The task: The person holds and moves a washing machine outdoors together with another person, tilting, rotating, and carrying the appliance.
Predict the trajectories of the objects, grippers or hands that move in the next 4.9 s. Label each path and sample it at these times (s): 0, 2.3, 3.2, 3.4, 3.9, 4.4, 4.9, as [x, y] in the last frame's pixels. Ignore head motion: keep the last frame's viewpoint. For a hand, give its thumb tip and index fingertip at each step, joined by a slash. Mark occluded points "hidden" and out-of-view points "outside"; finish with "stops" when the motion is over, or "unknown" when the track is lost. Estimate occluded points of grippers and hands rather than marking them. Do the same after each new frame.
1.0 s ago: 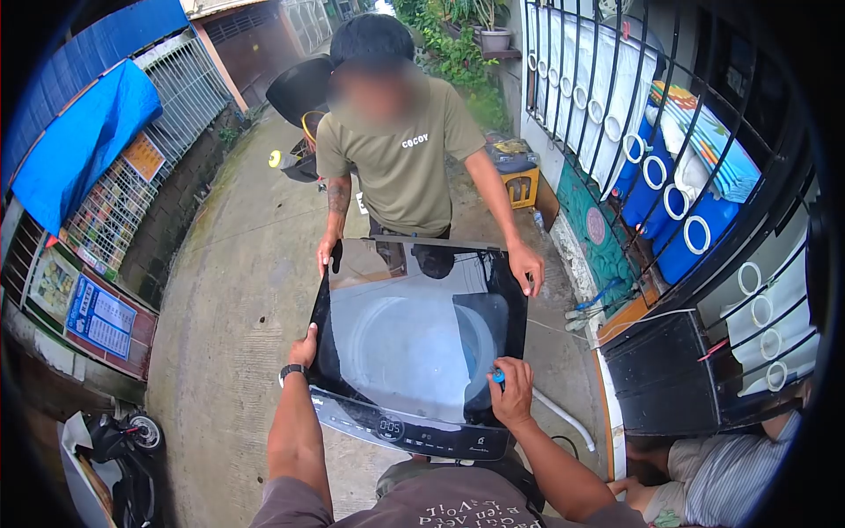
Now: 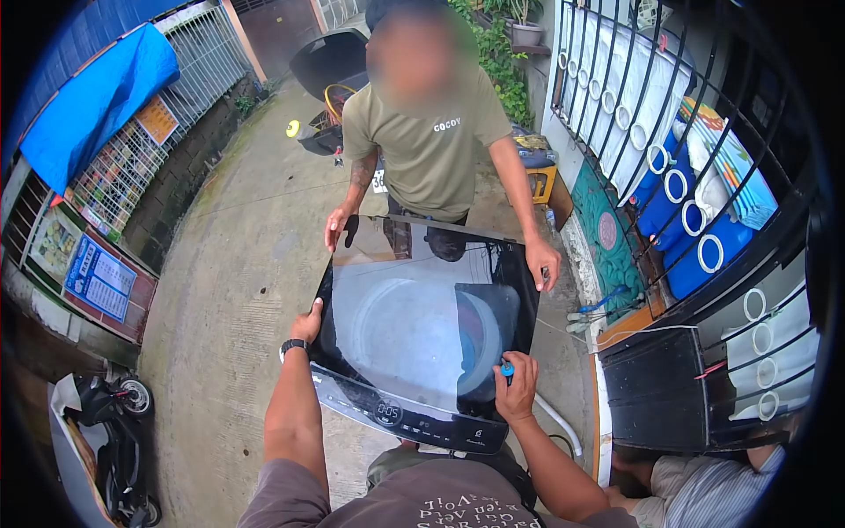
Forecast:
top-load washing machine with dark glass lid: [422, 327] [414, 324] [409, 325] [407, 323] [405, 322] [403, 322] [394, 321]
blue-handled screwdriver: [506, 370] [495, 366] [490, 366] stops
right hand: [496, 369]/[508, 355] [486, 365]/[496, 352] [481, 366]/[491, 353] stops

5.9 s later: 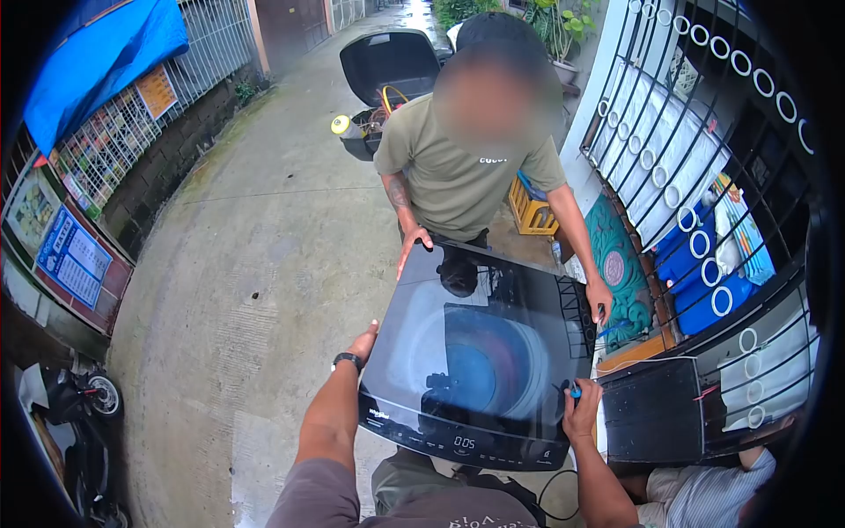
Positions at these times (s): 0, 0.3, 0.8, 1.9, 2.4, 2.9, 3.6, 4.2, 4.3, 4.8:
top-load washing machine with dark glass lid: [479, 354] [477, 353] [474, 354] [476, 350] [487, 358] [508, 363] [497, 360] [499, 359] stops
left hand: [376, 319]/[389, 334] [385, 322]/[396, 341] [378, 320]/[390, 337] [361, 347]/[375, 351] [382, 355]/[371, 358] [391, 356]/[380, 340] [393, 362]/[391, 357] [383, 352]/[372, 354] [382, 352]/[371, 354] [381, 350]/[368, 345]

